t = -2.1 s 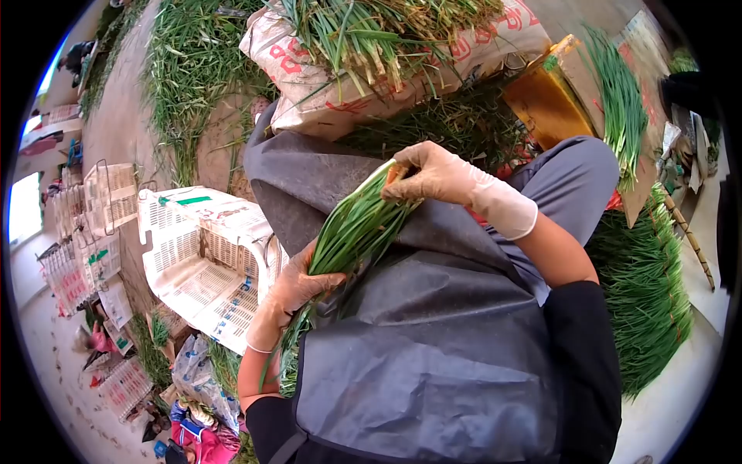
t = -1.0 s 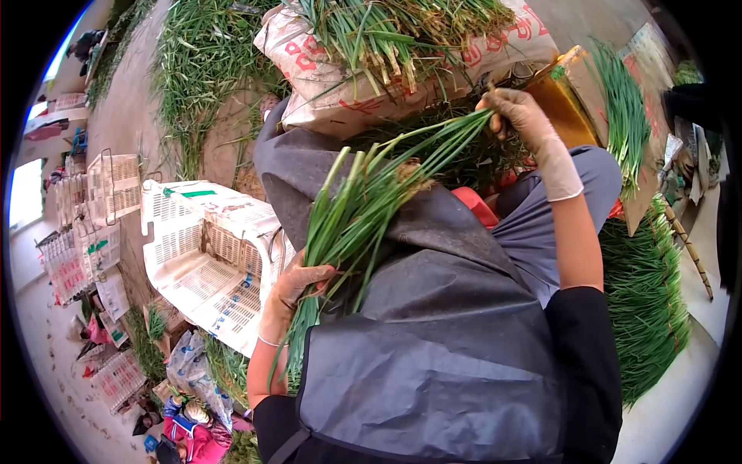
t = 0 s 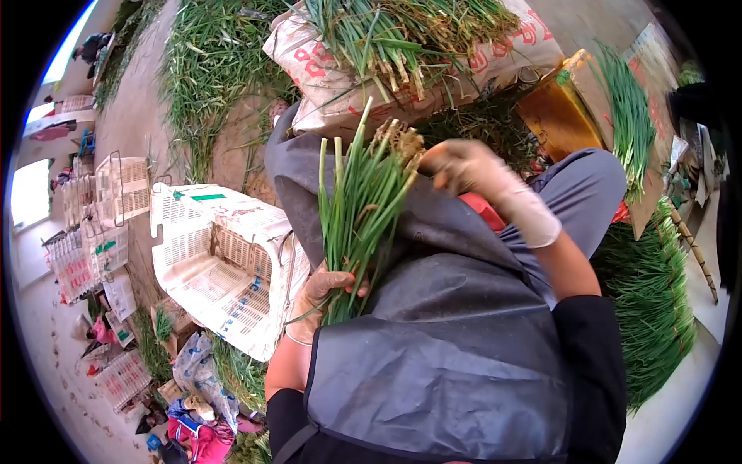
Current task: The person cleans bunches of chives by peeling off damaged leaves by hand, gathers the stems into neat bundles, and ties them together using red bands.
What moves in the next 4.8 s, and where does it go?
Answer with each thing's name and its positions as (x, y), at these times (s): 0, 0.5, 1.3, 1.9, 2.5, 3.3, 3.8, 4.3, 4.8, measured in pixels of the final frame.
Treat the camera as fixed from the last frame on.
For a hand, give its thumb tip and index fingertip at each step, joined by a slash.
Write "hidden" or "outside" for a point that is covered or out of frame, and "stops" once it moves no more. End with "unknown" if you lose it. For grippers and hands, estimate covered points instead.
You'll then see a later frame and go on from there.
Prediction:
bunch of green chives: (359, 215) (372, 208) (356, 210) (355, 211) (339, 217) stops
left hand: (356, 277)/(366, 255) (364, 274)/(372, 244) (328, 271)/(360, 262) (325, 271)/(362, 265) (324, 272)/(358, 259) (324, 261)/(353, 255) (321, 267)/(347, 263) (320, 260)/(354, 250) (321, 265)/(352, 247)
right hand: (430, 158)/(434, 160) (425, 171)/(420, 170) (439, 114)/(432, 117) (424, 133)/(422, 142) (480, 130)/(488, 124) (393, 173)/(390, 167) (457, 137)/(462, 133) (421, 192)/(419, 188) (436, 168)/(433, 155)

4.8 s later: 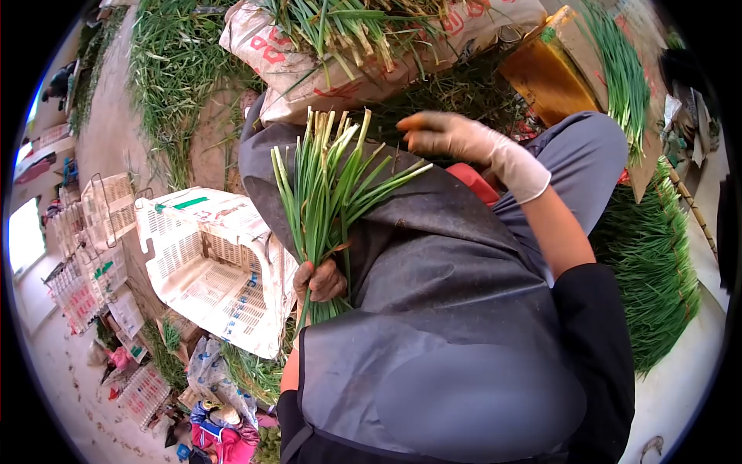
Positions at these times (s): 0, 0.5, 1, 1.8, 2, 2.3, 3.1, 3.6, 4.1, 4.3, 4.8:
bunch of green chives: (321, 209) (319, 211) (315, 208) (310, 209) (308, 211) (327, 214) (323, 215) (322, 214) (323, 211) (323, 218) (337, 224)
left hand: (305, 265)/(335, 241) (303, 268)/(332, 230) (300, 266)/(324, 227) (296, 260)/(306, 274) (301, 269)/(319, 259) (336, 282)/(349, 255) (335, 286)/(341, 240) (329, 283)/(340, 237) (329, 283)/(339, 242) (330, 286)/(339, 251) (335, 290)/(337, 254)
right hand: (416, 144)/(412, 130) (404, 170)/(397, 167) (384, 155)/(372, 146) (401, 149)/(400, 151) (448, 102)/(450, 96) (364, 152)/(363, 143) (366, 168)/(362, 148) (388, 162)/(389, 162) (367, 160)/(364, 142) (416, 101)/(418, 93) (406, 128)/(395, 129)

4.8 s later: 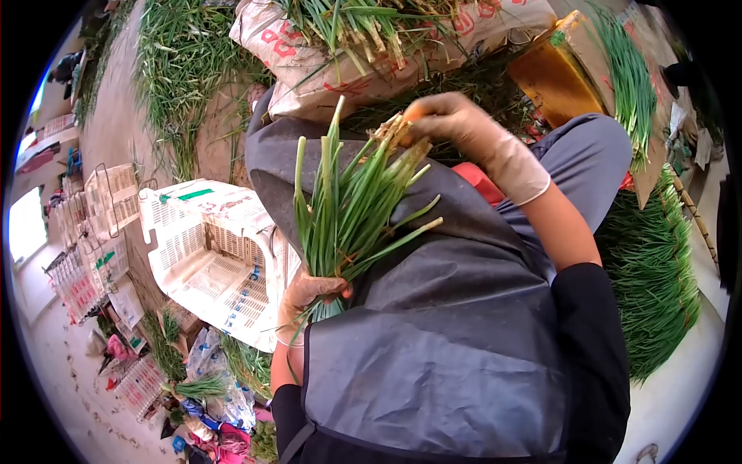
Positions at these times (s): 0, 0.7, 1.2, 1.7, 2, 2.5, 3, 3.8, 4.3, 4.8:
bunch of green chives: (344, 218) (340, 221) (343, 224) (343, 222) (347, 224) (346, 230) (333, 221) (284, 223) outside (219, 7)
left hand: (340, 285)/(343, 248) (345, 283)/(346, 254) (336, 291)/(335, 261) (335, 287)/(336, 268) (337, 285)/(340, 264) (336, 293)/(341, 274) (323, 286)/(327, 255) (261, 252)/(261, 222) (160, 109)/(86, 84) (292, 42)/(264, 20)
right hand: (416, 125)/(405, 125) (394, 148)/(399, 161) (399, 140)/(394, 139) (404, 118)/(404, 123) (410, 118)/(411, 111) (426, 97)/(421, 100) (368, 158)/(363, 153) (318, 207)/(246, 144) (269, 23)/(264, 4) (220, 43)/(214, 16)

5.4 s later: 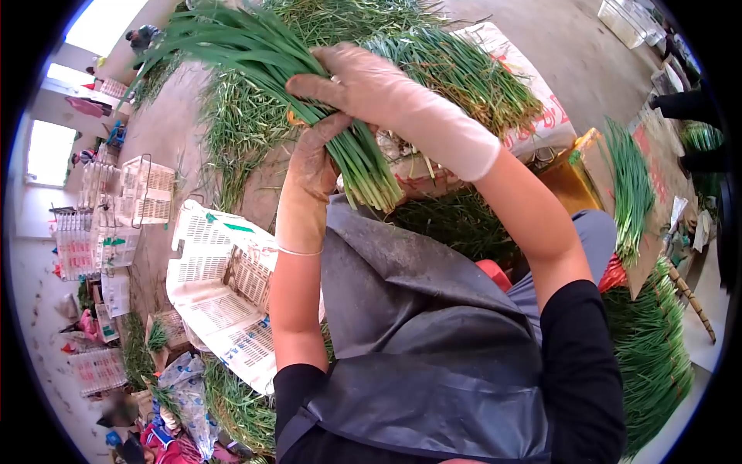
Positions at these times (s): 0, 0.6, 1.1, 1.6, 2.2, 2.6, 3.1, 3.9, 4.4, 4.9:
bunch of green chives: (301, 93) (254, 161) (279, 167) (277, 159) (260, 169) (284, 170) (260, 174) (324, 159) (306, 187) (333, 236)
left hand: (334, 112)/(347, 95) (244, 133)/(247, 124) (306, 144)/(307, 142) (317, 146)/(313, 132) (274, 145)/(280, 144) (284, 144)/(289, 146) (279, 147)/(283, 150) (343, 189)/(362, 184) (374, 247)/(369, 235) (364, 289)/(357, 263)
right hand: (303, 92)/(315, 62) (472, 217)/(459, 227) (369, 200)/(367, 179) (393, 192)/(396, 191) (470, 172)/(467, 167) (372, 198)/(371, 188) (447, 216)/(454, 167) (345, 178)/(343, 159) (355, 220)/(350, 174) (482, 218)/(481, 204)

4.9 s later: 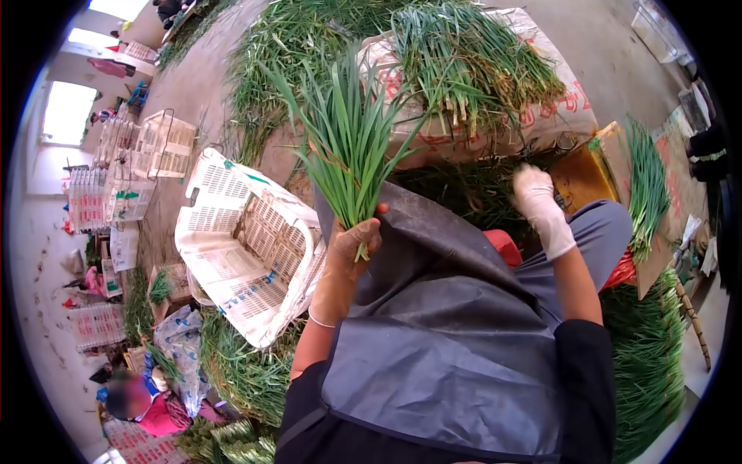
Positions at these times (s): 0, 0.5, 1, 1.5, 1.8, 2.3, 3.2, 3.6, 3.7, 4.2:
bunch of green chives: (350, 168) (357, 149) (336, 152) (382, 163) (346, 168) (386, 119) (398, 76) (370, 100) (368, 98) (364, 86)
left hand: (374, 223)/(371, 200) (386, 227)/(369, 196) (351, 231)/(337, 208) (351, 247)/(329, 204) (326, 243)/(301, 201) (378, 213)/(364, 173) (431, 176)/(395, 130) (355, 78)/(395, 70) (354, 70)/(379, 58) (355, 79)/(398, 61)
right hand: (499, 177)/(498, 164) (465, 130)/(461, 148) (517, 146)/(517, 133) (455, 66)/(444, 63) (548, 123)/(533, 113) (410, 177)/(415, 142) (383, 128)/(390, 91) (399, 141)/(399, 155) (425, 124)/(418, 132) (442, 131)/(437, 152)

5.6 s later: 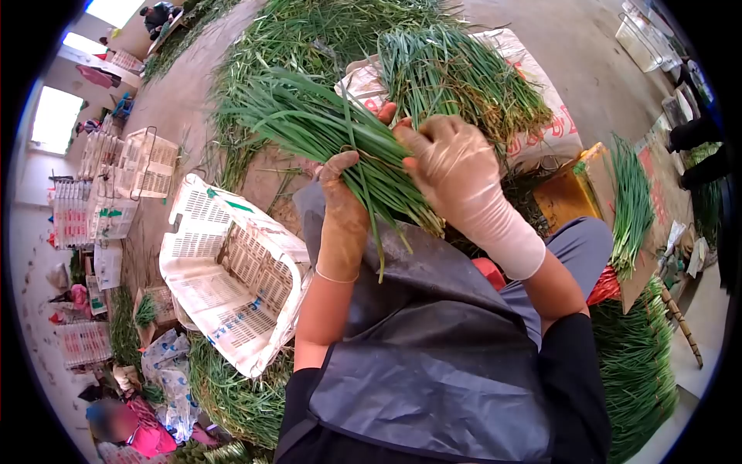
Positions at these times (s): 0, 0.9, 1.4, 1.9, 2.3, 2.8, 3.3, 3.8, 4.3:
bunch of green chives: (348, 142) (385, 161) (343, 156) (364, 157) (311, 161) (352, 160) (341, 152) (377, 146) (368, 125)
left hand: (355, 154)/(380, 108) (378, 138)/(399, 124) (340, 135)/(335, 114) (360, 130)/(364, 121) (292, 129)/(297, 126) (339, 132)/(338, 121) (318, 126)/(322, 122) (326, 120)/(342, 112) (336, 96)/(347, 99)
right hand: (415, 161)/(402, 131) (441, 168)/(444, 157) (498, 192)/(495, 174) (484, 186)/(480, 189) (519, 182)/(524, 169) (453, 161)/(451, 157) (498, 182)/(478, 202) (397, 184)/(398, 183) (473, 203)/(473, 198)

